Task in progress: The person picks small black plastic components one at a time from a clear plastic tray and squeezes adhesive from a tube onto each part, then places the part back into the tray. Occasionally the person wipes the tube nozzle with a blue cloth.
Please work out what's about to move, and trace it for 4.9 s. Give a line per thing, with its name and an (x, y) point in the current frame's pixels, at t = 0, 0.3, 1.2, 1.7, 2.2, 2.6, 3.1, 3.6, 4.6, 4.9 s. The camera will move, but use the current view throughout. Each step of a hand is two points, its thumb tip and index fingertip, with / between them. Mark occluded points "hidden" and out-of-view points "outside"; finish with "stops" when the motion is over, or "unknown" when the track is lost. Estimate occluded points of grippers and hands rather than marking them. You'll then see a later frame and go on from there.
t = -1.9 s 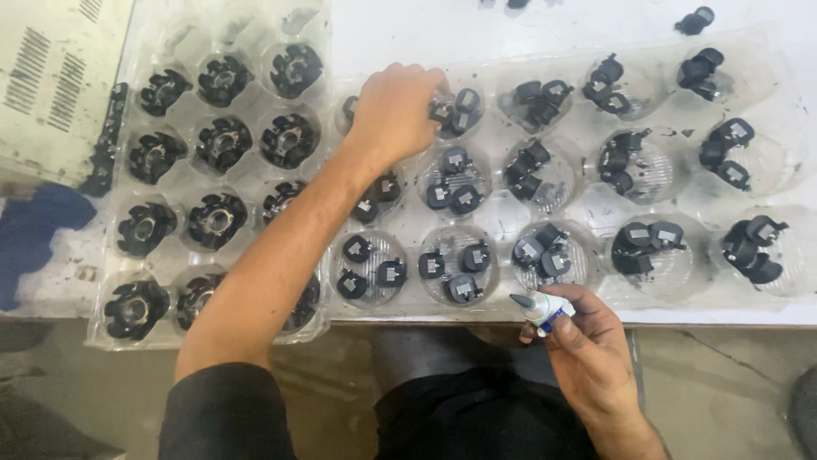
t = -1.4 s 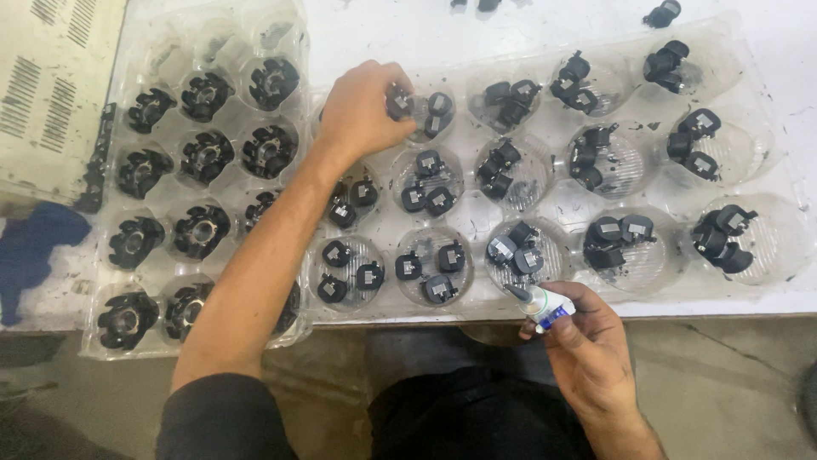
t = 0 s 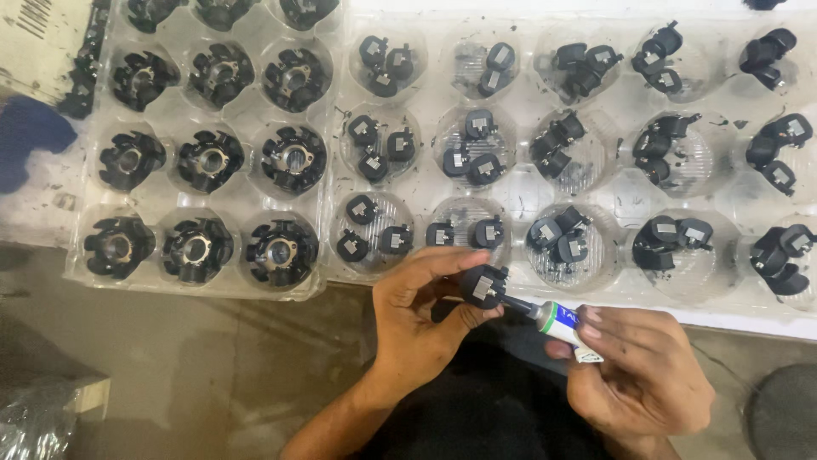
adhesive tube with dark nozzle: (562, 323) (565, 325) (556, 321) (563, 307) (556, 305) (560, 308) (653, 325) (649, 322) (632, 294) (613, 315)
small black plastic component: (483, 286) (483, 287) (489, 284) (496, 295) (494, 295) (489, 297) (433, 58) (468, 44) stops
small black plastic component: (492, 80) (492, 80) (492, 80) (492, 80) (492, 80) (492, 80) (492, 80) (492, 80) (516, 186) (506, 260)
left hand: (493, 304)/(483, 255) (495, 304)/(482, 256) (501, 310)/(489, 258) (493, 320)/(490, 271) (484, 315)/(489, 273) (469, 309)/(505, 273) (446, 93)/(435, 43) (465, 53)/(472, 27) (519, 218)/(515, 158) (534, 284)/(523, 248)
right hand: (580, 334)/(596, 323) (581, 334)/(600, 329) (577, 331)/(591, 322) (565, 310)/(595, 306) (557, 308)/(586, 308) (567, 307)/(593, 307) (652, 338)/(685, 332) (647, 336)/(679, 331) (633, 310)/(661, 292) (608, 327)/(646, 321)

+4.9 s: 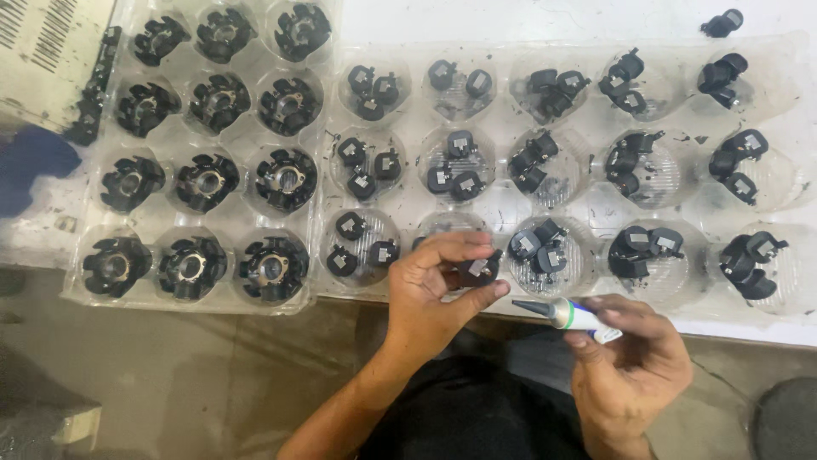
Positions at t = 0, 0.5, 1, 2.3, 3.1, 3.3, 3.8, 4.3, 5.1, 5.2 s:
adhesive tube with dark nozzle: (576, 317) (553, 332) (553, 331) (562, 316) (632, 314) (631, 322) (650, 301) (635, 298) (573, 328) (570, 343)
small black plastic component: (479, 268) (477, 287) (482, 291) (502, 299) (476, 158) (462, 103) hidden hidden (447, 109) (447, 109)
small black plastic component: (479, 83) (479, 83) (479, 83) (479, 83) (479, 83) (479, 83) (479, 83) (507, 77) (485, 297) (488, 299)
left hand: (500, 289)/(488, 255) (487, 305)/(478, 263) (491, 310)/(481, 266) (493, 321)/(504, 278) (485, 181)/(478, 141) (479, 117)/(450, 96) (490, 96)/(481, 71) (515, 95)/(521, 75) (498, 313)/(493, 272) (495, 314)/(491, 272)
right hand: (572, 329)/(605, 322) (549, 333)/(581, 342) (564, 340)/(578, 343) (559, 318)/(588, 329) (626, 323)/(670, 333) (628, 331)/(668, 340) (653, 313)/(688, 318) (633, 320)/(669, 306) (575, 342)/(605, 343) (575, 351)/(602, 361)

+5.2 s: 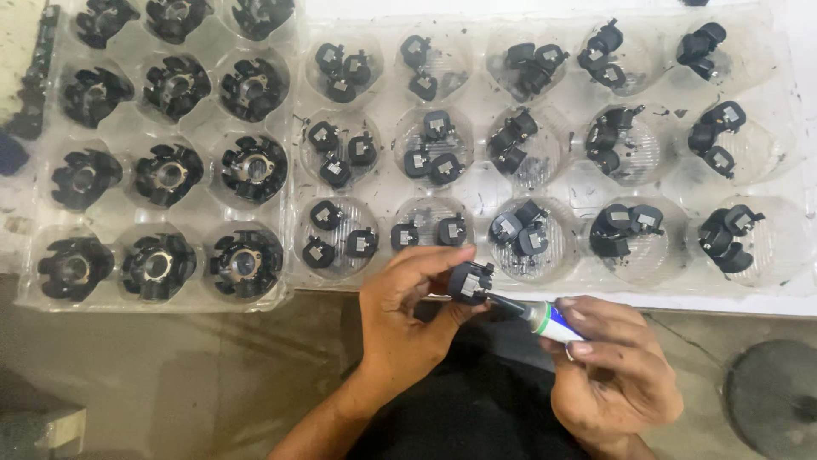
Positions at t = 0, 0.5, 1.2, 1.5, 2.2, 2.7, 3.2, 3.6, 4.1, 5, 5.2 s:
adhesive tube with dark nozzle: (553, 323) (544, 328) (539, 323) (537, 320) (539, 301) (539, 302) (626, 322) (621, 326) (646, 304) (580, 302) (570, 307)
small black plastic component: (470, 282) (470, 286) (464, 279) (463, 277) (484, 288) (479, 285) (449, 114) (461, 57) (457, 58) stops
small black plastic component: (520, 55) (520, 55) (520, 55) (520, 55) (520, 55) (520, 55) (520, 55) (520, 55) (521, 54) (472, 263) (482, 272)
left hand: (476, 298)/(471, 254) (477, 302)/(469, 258) (473, 299)/(459, 249) (478, 300)/(463, 249) (476, 309)/(485, 266) (462, 298)/(493, 266) (457, 143)/(453, 97) (460, 73)/(456, 48) (518, 67)/(524, 38) (494, 273)/(474, 232) (490, 281)/(484, 239)
right hand: (558, 331)/(585, 340) (554, 334)/(566, 347) (548, 331)/(558, 344) (547, 327)/(558, 341) (539, 298)/(560, 323) (549, 304)/(559, 317) (619, 330)/(657, 346) (616, 335)/(649, 345) (640, 321)/(678, 325) (573, 308)/(622, 309) (564, 310)/(608, 319)

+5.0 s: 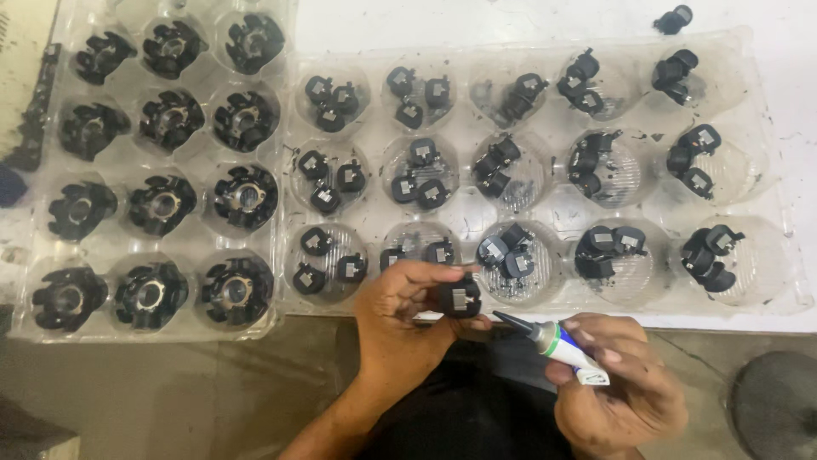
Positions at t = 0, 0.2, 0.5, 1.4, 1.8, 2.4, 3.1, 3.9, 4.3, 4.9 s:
adhesive tube with dark nozzle: (562, 345) (550, 352) (537, 363) (534, 367) (529, 361) (543, 359) (631, 395) (641, 377) (654, 378) (575, 369)
small black plastic component: (458, 298) (467, 309) (465, 314) (466, 314) (473, 315) (483, 329) (486, 270) hidden hidden (485, 90)
small black plastic component: (516, 105) (516, 105) (516, 105) (516, 105) (516, 105) (516, 105) (516, 105) (516, 105) (507, 176) (489, 316)
left hand: (476, 315)/(454, 276) (471, 324)/(463, 285) (461, 332)/(458, 288) (469, 340)/(459, 288) (475, 339)/(468, 287) (466, 353)/(487, 310) (487, 298)/(480, 245) (496, 85)/(501, 67) (535, 116)/(536, 66) (500, 341)/(489, 289)
right hand: (554, 351)/(602, 354) (545, 355)/(588, 365) (536, 365)/(574, 378) (544, 379)/(565, 388) (533, 366)/(564, 378) (541, 354)/(577, 375) (612, 388)/(676, 411) (642, 387)/(693, 400) (663, 387)/(713, 401) (571, 372)/(620, 389)

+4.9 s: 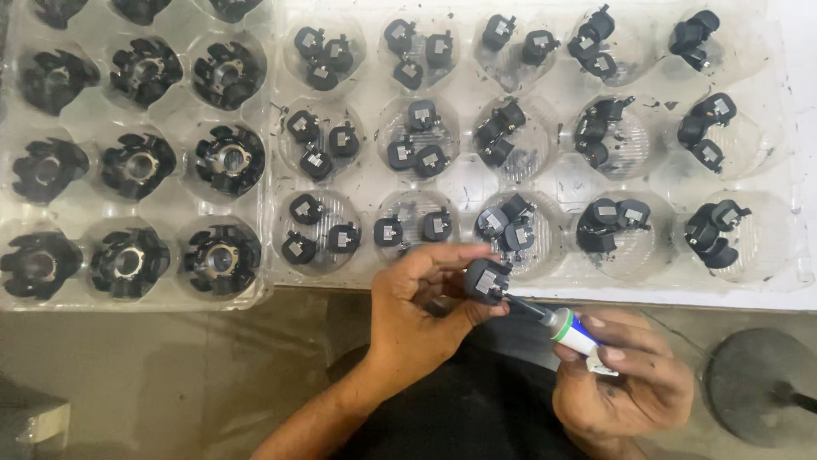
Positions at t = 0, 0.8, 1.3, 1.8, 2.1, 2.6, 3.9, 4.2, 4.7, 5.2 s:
adhesive tube with dark nozzle: (574, 332) (546, 351) (546, 354) (572, 352) (556, 344) (553, 346) (634, 325) (645, 325) (660, 328) (572, 290)
small black plastic component: (485, 281) (479, 291) (478, 289) (495, 306) (495, 308) (492, 309) hidden hidden hidden (495, 71)
small black plastic component: (539, 46) (539, 46) (539, 46) (539, 46) (539, 46) (539, 46) (539, 46) (548, 50) (582, 89) (462, 208)
left hand: (498, 303)/(489, 249) (483, 316)/(477, 263) (486, 315)/(478, 261) (486, 331)/(496, 281) (486, 331)/(503, 288) (468, 320)/(502, 293) (538, 80)/(514, 35) (543, 47)/(546, 27) (588, 119)/(587, 75) (483, 232)/(467, 182)
right hand: (569, 336)/(619, 352) (539, 364)/(565, 376) (540, 369)/(565, 378) (550, 355)/(607, 377) (548, 347)/(588, 365) (547, 344)/(581, 367) (620, 330)/(666, 339) (629, 332)/(678, 343) (647, 339)/(706, 349) (558, 294)/(608, 303)

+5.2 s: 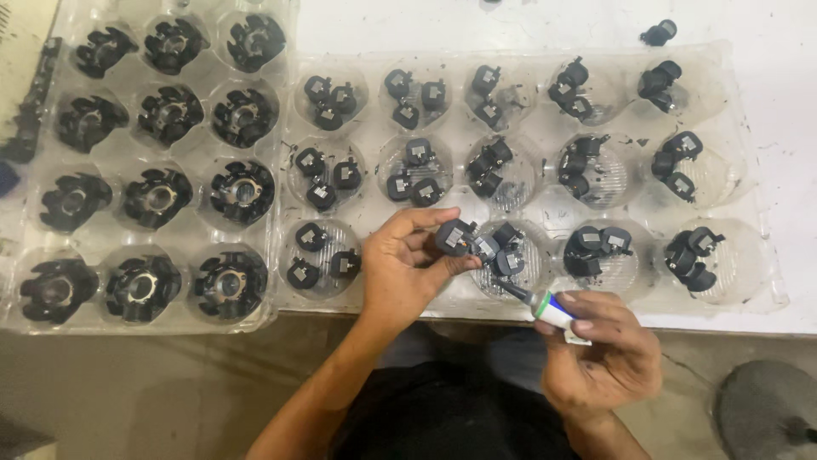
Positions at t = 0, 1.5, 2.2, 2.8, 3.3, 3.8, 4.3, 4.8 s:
adhesive tube with dark nozzle: (555, 312) (521, 336) (531, 333) (525, 332) (612, 356) (614, 352) (627, 340) (654, 365)
small black plastic component: (454, 238) (459, 283) (479, 305) (473, 306) (479, 144) (524, 99) hidden hidden
small black plastic component: (576, 73) (576, 73) (576, 73) (576, 73) (576, 73) (576, 73) (600, 60) (631, 43)
left hand: (473, 259)/(457, 213) (466, 311)/(456, 260) (470, 325)/(477, 285) (452, 316)/(480, 288) (486, 166)/(472, 127) (513, 101)/(509, 85) (589, 62)/(593, 23) (645, 46)/(635, 8)
right hand: (544, 316)/(589, 324) (517, 328)/(547, 354) (527, 325)/(568, 351) (523, 324)/(554, 343) (594, 361)/(657, 379) (603, 359)/(653, 369) (613, 347)/(664, 353) (644, 373)/(697, 385)

